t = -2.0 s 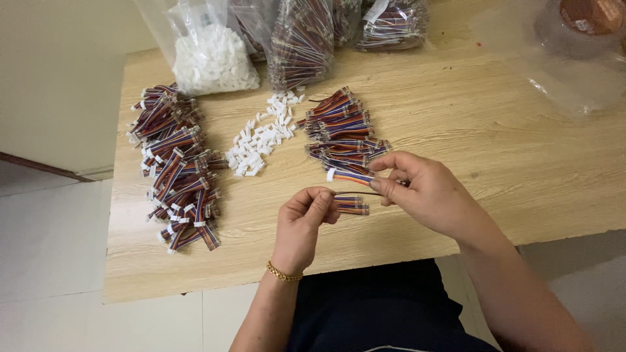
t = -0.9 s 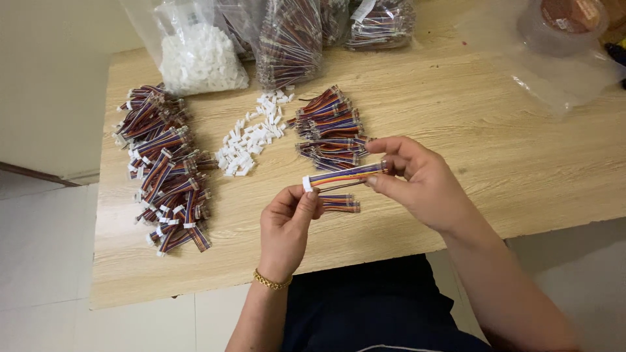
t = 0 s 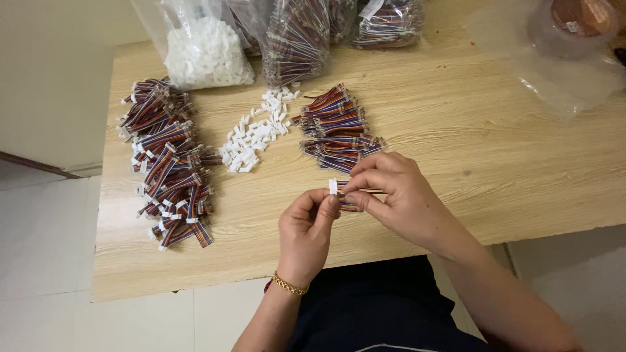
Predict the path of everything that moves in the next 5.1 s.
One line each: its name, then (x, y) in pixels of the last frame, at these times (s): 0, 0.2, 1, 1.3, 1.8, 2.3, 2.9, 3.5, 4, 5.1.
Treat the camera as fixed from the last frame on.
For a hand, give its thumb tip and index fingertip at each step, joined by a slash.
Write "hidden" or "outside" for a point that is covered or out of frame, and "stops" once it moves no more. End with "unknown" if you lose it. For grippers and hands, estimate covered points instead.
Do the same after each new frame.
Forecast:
left hand: (333, 196)/(338, 198) (333, 196)/(338, 197) (332, 197)/(337, 199) (333, 199)/(338, 201) (330, 194)/(335, 188) (323, 196)/(330, 189) (323, 195)/(332, 190) (324, 197)/(331, 191) (324, 197)/(331, 191) (328, 184)/(333, 178)
right hand: (348, 194)/(346, 193) (346, 194)/(347, 197) (348, 199)/(352, 200) (348, 202)/(350, 204) (351, 210)/(356, 212) (348, 206)/(358, 211) (347, 203)/(357, 209) (346, 202)/(360, 210) (348, 200)/(358, 208) (349, 185)/(360, 189)

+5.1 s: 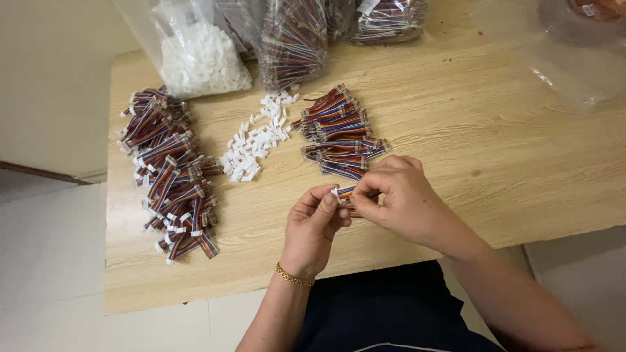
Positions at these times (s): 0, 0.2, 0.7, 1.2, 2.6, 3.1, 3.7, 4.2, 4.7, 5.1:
multicolored ribbon cable with white connector: (348, 195) (349, 187) (352, 180) (367, 187) (378, 207) (335, 203) (334, 202) (340, 202) stops
multicolored ribbon cable: hidden hidden hidden hidden hidden hidden hidden (336, 147) (340, 146) (349, 148)
left hand: (331, 195)/(337, 188) (334, 188)/(342, 182) (338, 181)/(343, 176) (352, 192)/(357, 186) (374, 215)/(373, 204) (310, 217)/(309, 208) (306, 212)/(304, 206) (308, 207)/(309, 199) (313, 196)/(315, 185) (343, 161)/(336, 137)
right hand: (353, 199)/(364, 203) (352, 190)/(364, 197) (360, 182)/(370, 187) (382, 197)/(394, 206) (398, 224)/(407, 232) (399, 189)/(391, 180) (347, 153)/(357, 138) (349, 157)/(357, 145) (355, 159)/(360, 144) (371, 145)/(359, 127)

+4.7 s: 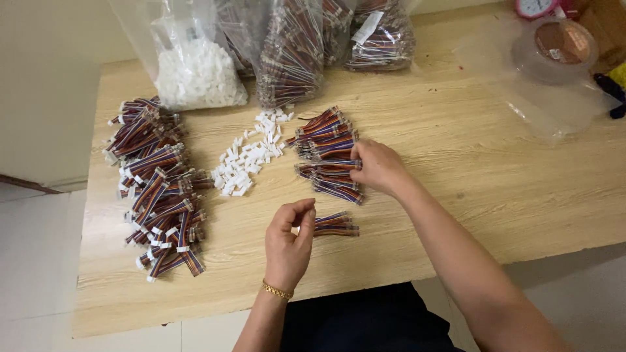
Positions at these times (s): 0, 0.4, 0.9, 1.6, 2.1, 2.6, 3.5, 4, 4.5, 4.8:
multicolored ribbon cable: (335, 164) (351, 168) (367, 186) (367, 196) (368, 198) (370, 201) (349, 222) (330, 218) (337, 210) (343, 205)
left hand: (310, 213)/(312, 202) (345, 180)/(338, 157) (362, 202)/(365, 199) (369, 210)/(370, 211) (368, 212)/(368, 216) (351, 216)/(353, 220) (338, 227)/(338, 224) (314, 215)/(311, 208) (253, 193)/(247, 187) (286, 192)/(290, 185)
right hand: (349, 177)/(354, 163) (371, 165)/(360, 148) (379, 188)/(375, 162) (379, 195)/(370, 173) (381, 195)/(372, 172) (395, 188)/(394, 162) (355, 222)/(361, 223) (336, 222)/(339, 226) (338, 215)/(337, 221) (342, 207)/(342, 213)

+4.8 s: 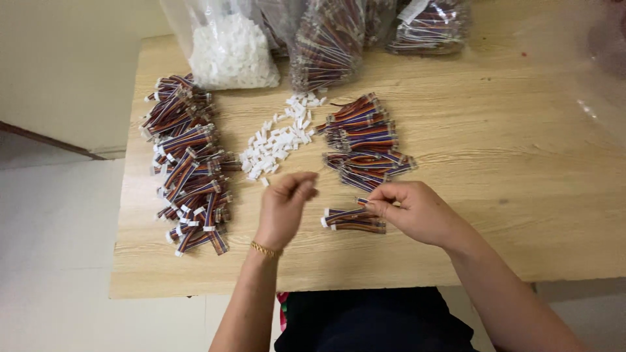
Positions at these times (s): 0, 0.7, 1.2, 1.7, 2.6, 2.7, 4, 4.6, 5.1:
multicolored ribbon cable: (370, 203) (400, 217) (407, 220) (409, 220) (402, 219) (401, 218) (375, 230) stops
right hand: (369, 206)/(367, 212) (399, 218)/(394, 219) (405, 221)/(401, 227) (405, 222)/(401, 226) (402, 221)/(397, 222) (401, 222)/(396, 224) (381, 236)/(383, 244) stops

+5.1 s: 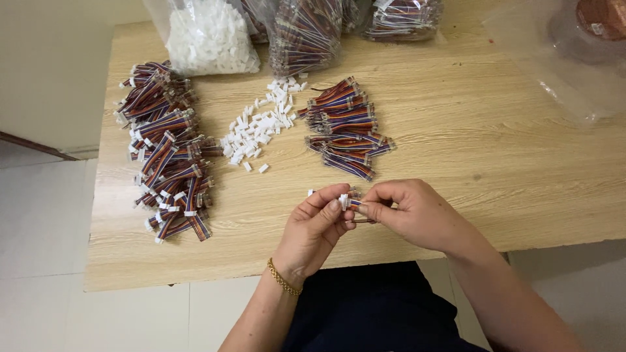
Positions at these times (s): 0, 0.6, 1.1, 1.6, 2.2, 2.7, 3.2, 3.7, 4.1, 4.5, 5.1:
right hand: (363, 207)/(363, 215) (362, 210)/(366, 217) (367, 212)/(374, 219) (368, 210)/(377, 216) (364, 213)/(373, 221) (366, 211)/(366, 214) (366, 213)/(371, 216) (365, 212)/(375, 219) (365, 210)/(372, 217) (359, 208)/(365, 213) (358, 209)/(369, 216)

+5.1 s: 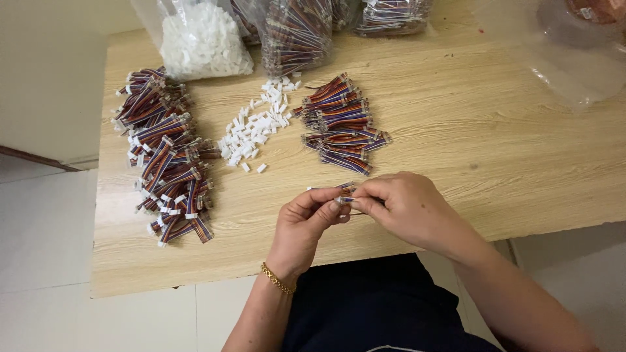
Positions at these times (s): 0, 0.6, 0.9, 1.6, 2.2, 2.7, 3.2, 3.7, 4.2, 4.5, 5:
multicolored ribbon cable: (350, 199) (353, 202) (352, 200) (350, 199) (346, 196) (351, 197) (363, 174) (363, 183) (350, 183) (347, 192) (348, 193)
small white plastic connector: (338, 199) (342, 199) (342, 198) (341, 198) (337, 196) (345, 197) (335, 171) (333, 178) (337, 180) (336, 191) (333, 190)
left hand: (337, 203)/(340, 190) (342, 205)/(344, 196) (342, 204)/(344, 195) (342, 203)/(342, 196) (338, 200)/(342, 192) (344, 204)/(345, 199) (315, 174)/(331, 176) (331, 190)/(334, 191) (338, 194)/(341, 192) (328, 188)/(328, 177) (329, 190)/(337, 183)
right hand: (355, 201)/(366, 208) (360, 205)/(372, 209) (359, 203)/(371, 208) (356, 198)/(364, 205) (353, 193)/(360, 199) (352, 192)/(362, 200) (368, 182)/(370, 193) (365, 191)/(369, 197) (350, 188)/(352, 196) (349, 196)/(356, 201) (352, 206)/(361, 209)

